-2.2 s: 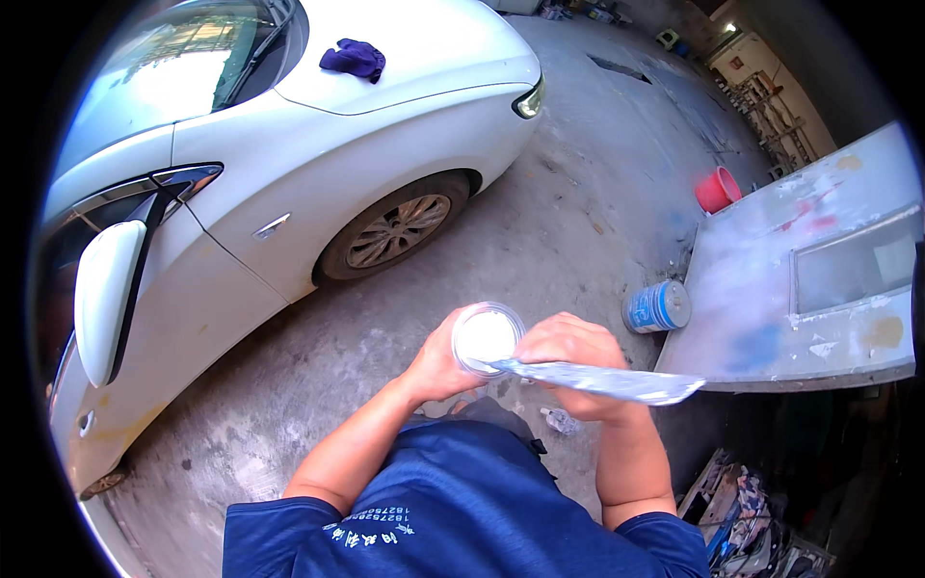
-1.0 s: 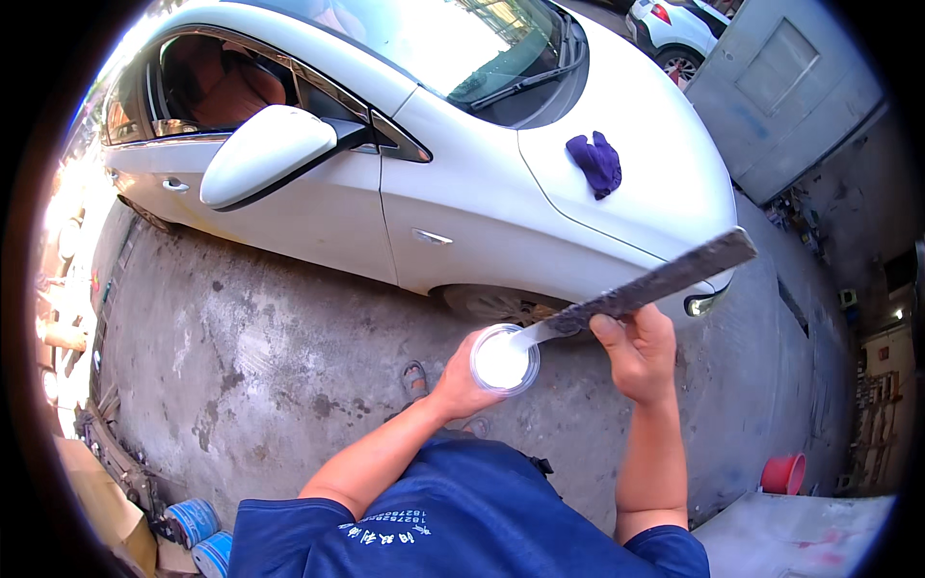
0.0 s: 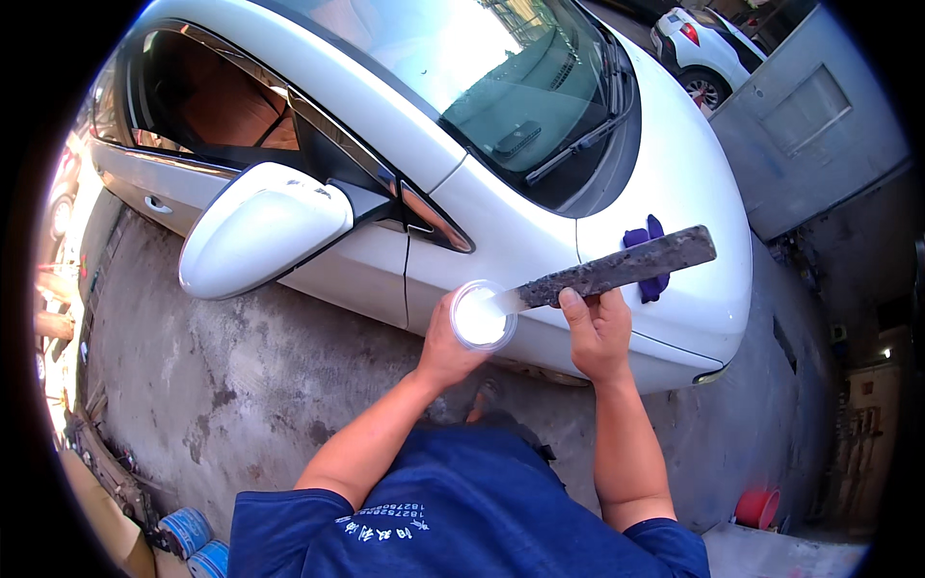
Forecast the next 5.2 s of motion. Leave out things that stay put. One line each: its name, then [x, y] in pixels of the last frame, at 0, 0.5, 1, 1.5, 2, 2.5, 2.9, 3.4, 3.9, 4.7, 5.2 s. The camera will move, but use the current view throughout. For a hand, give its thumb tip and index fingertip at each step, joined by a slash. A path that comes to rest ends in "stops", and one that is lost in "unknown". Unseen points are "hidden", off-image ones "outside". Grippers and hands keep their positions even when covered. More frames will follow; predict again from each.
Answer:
clear plastic cup of white paint: [483, 316] [494, 327] [478, 316] [467, 313] [452, 311] [429, 308] [419, 303] [423, 307] [450, 310] [452, 239] [453, 241]
long flat paint-crusted stirring stick: [604, 272] [593, 277] [581, 293] [569, 305] [559, 291] [515, 262] [523, 298] [522, 301] [548, 266] [553, 184] [555, 187]
left hand: [498, 338]/[477, 289] [505, 345]/[483, 303] [493, 334]/[469, 293] [485, 330]/[454, 293] [471, 330]/[437, 293] [446, 325]/[413, 289] [435, 320]/[402, 285] [440, 323]/[407, 286] [467, 327]/[441, 286] [473, 260]/[429, 221] [473, 262]/[431, 222]
right hand: [570, 295]/[574, 279] [569, 297]/[569, 284] [598, 292]/[598, 288] [579, 307]/[579, 304] [560, 293]/[561, 286] [497, 276]/[500, 270] [534, 300]/[535, 297] [533, 304]/[534, 300] [523, 282]/[525, 266] [578, 176]/[575, 176] [583, 182]/[582, 181]

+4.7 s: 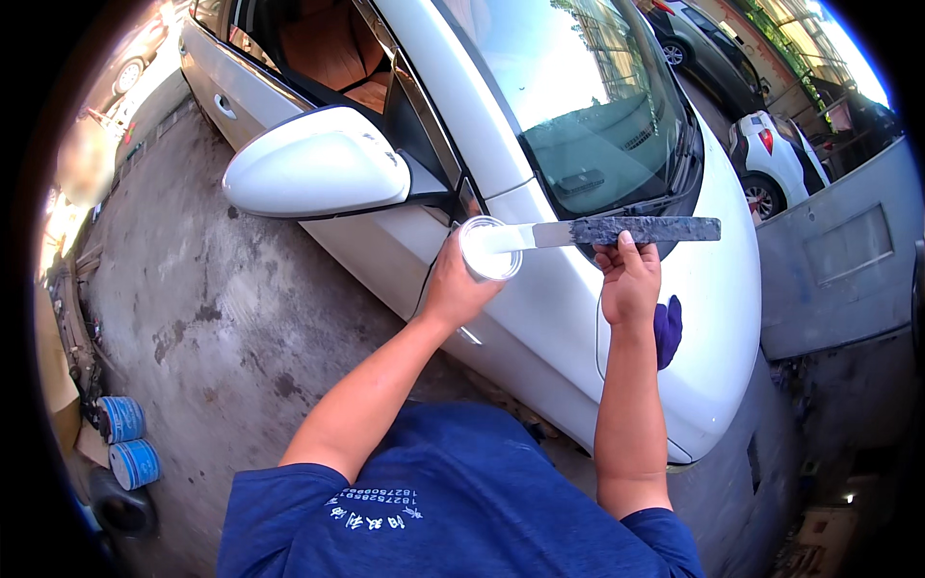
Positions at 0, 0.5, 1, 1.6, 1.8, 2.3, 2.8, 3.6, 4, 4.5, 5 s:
clear plastic cup of white paint: [490, 249] [490, 251] [534, 338] [554, 348] [557, 343] [564, 345] [557, 375] [497, 518] outside outside outside
long flat paint-crusted stirring stick: [600, 231] [601, 235] [653, 325] [645, 357] [642, 352] [646, 351] [668, 376] [569, 553] outside outside outside
left hand: [502, 275]/[476, 224] [501, 277]/[476, 226] [536, 364]/[536, 311] [553, 371]/[553, 321] [558, 367]/[553, 317] [565, 368]/[557, 319] [554, 397]/[560, 350] [485, 534]/[518, 518] outside/[491, 577] outside outside/[484, 571]
right hand: [625, 233]/[622, 232] [627, 240]/[626, 238] [617, 336]/[622, 325] [659, 360]/[656, 360] [662, 357]/[659, 355] [663, 355]/[661, 350] [655, 380]/[657, 370] [534, 548]/[545, 548] outside outside outside

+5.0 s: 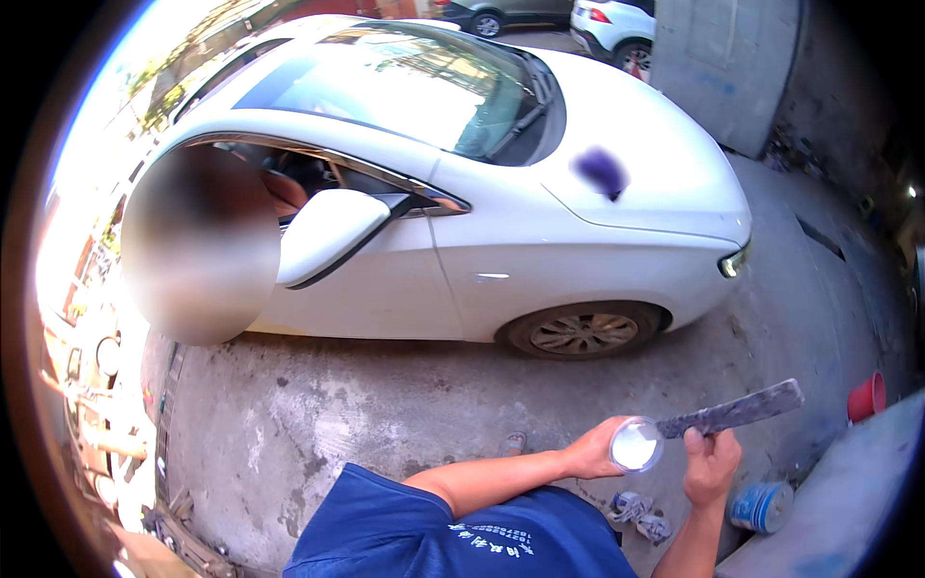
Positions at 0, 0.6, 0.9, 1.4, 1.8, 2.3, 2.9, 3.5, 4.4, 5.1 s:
clear plastic cup of white paint: [636, 445] [597, 425] [602, 434] [631, 443] [625, 504] [639, 503] [649, 502] [625, 493] [636, 496] [679, 510]
long flat paint-crusted stirring stick: [726, 415] [702, 377] [737, 404] [697, 444] [677, 477] [724, 513] [656, 475] [632, 462] [646, 448] [679, 434]
paint tint can with grey pouring lid: [629, 507] [629, 507] [629, 507] [629, 507] [629, 507] [629, 507] [629, 507] [629, 507] [623, 522] outside
left hand: [631, 468]/[644, 422] [595, 450]/[595, 397] [601, 458]/[610, 411] [625, 471]/[643, 426] [619, 523]/[647, 502] [617, 563]/[640, 538] [644, 517]/[660, 490] [622, 506]/[636, 482] [632, 506]/[647, 484] [671, 528]/[686, 491]
right hand: [683, 446]/[691, 438] [662, 407]/[659, 394] [672, 428]/[677, 418] [673, 450]/[681, 440] [677, 504]/[690, 496] [704, 539]/[725, 532] [661, 550]/[657, 541] [587, 546]/[583, 547] [622, 524]/[609, 530] outside

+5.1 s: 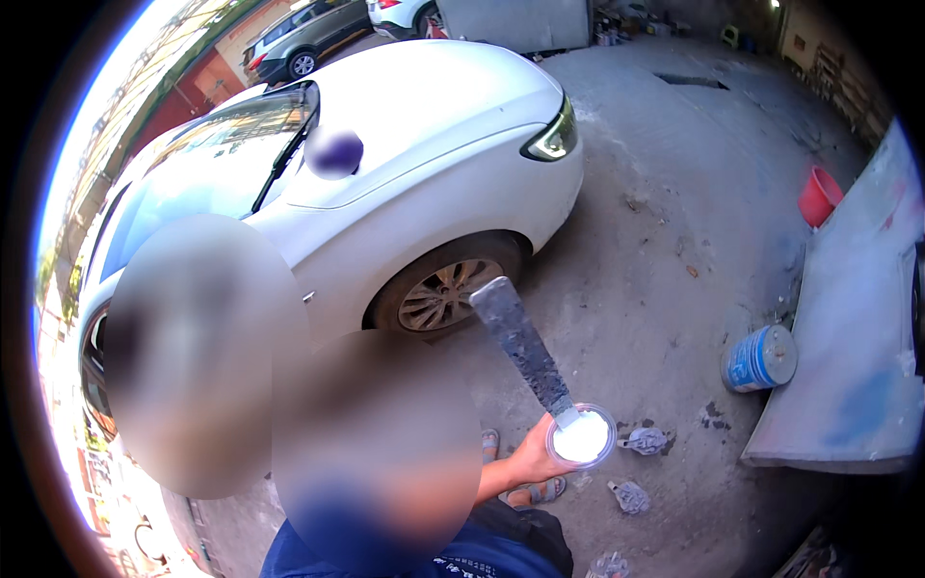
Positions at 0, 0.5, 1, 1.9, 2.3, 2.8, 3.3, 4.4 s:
clear plastic cup of white paint: [581, 436] [552, 427] [550, 425] [568, 482] [568, 484] [564, 487] [561, 491] [566, 496]
long flat paint-crusted stirring stick: [526, 351] [544, 327] [556, 316] [652, 372] [669, 378] [667, 380] [666, 383] [674, 396]
paint tint can with grey pouring lid: [608, 566] [620, 559] [625, 551] [597, 545] [602, 545] [593, 549] [585, 552] [582, 553]
left hand: [583, 462]/[579, 411] [554, 452]/[549, 390] [545, 453]/[542, 391] [553, 507]/[572, 448] [555, 506]/[575, 445] [551, 510]/[569, 451] [551, 511]/[565, 454] [551, 518]/[573, 457]
right hand: [599, 577]/[610, 574] [624, 542]/[630, 552] [649, 555]/[653, 567] outside outside outside outside outside

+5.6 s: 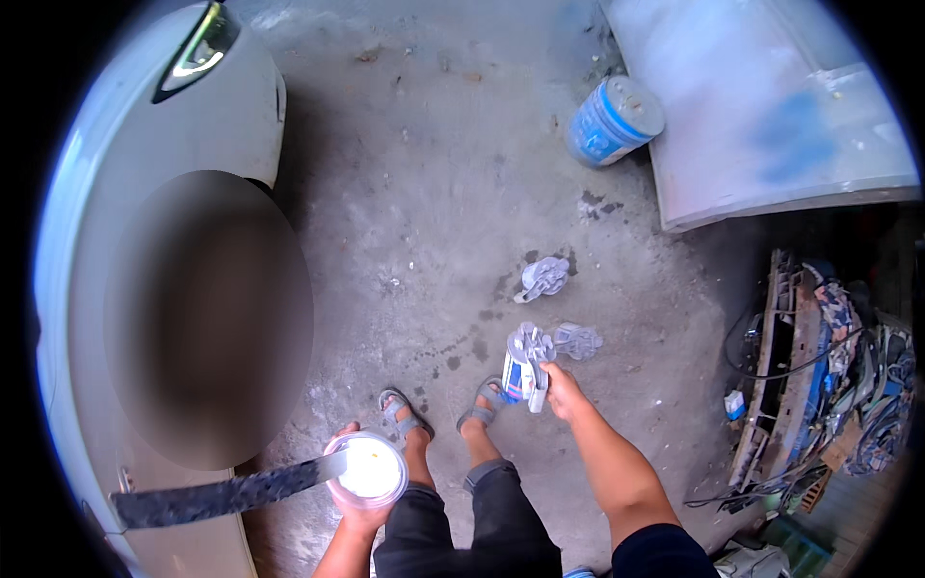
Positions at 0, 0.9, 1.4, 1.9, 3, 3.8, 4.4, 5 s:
clear plastic cup of white paint: [366, 470] [441, 465] [507, 564] [406, 558] [444, 575] outside outside outside
long flat paint-crusted stirring stick: [231, 494] [323, 479] hidden hidden hidden hidden hidden hidden
paint tint can with grey pouring lid: [528, 361] [507, 308] stops
left hand: [403, 476]/[343, 435] [480, 484]/[412, 426] outside/[500, 528] [457, 576]/[357, 517] outside/[401, 544] outside/[424, 560] unknown
right hand: [541, 361]/[532, 363] [534, 402]/[537, 405] unknown

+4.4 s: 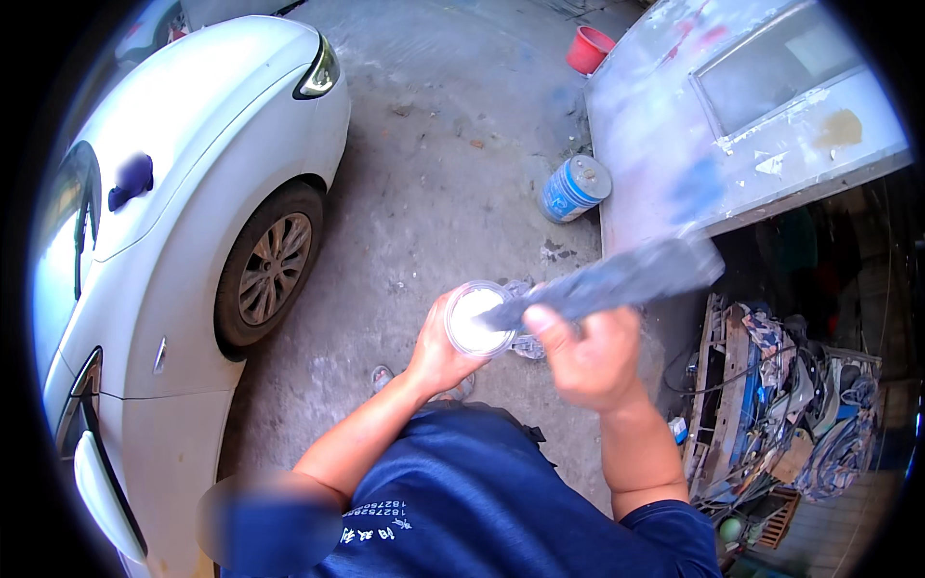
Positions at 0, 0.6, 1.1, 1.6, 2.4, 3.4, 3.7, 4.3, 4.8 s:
clear plastic cup of white paint: [484, 320] [485, 324] [492, 332] [488, 344] [501, 357] [482, 316] [455, 312] [445, 228] [479, 97]
long flat paint-crusted stirring stick: [604, 286] [596, 310] [646, 282] [651, 320] [597, 357] [630, 304] [539, 253] [529, 117] [545, 37]
right hand: [536, 308]/[546, 296] [535, 332]/[545, 318] [587, 301]/[587, 300] [609, 336]/[612, 328] [536, 376]/[539, 362] [545, 324]/[552, 314] [494, 280]/[501, 272] [496, 132]/[499, 134] [519, 36]/[517, 33]

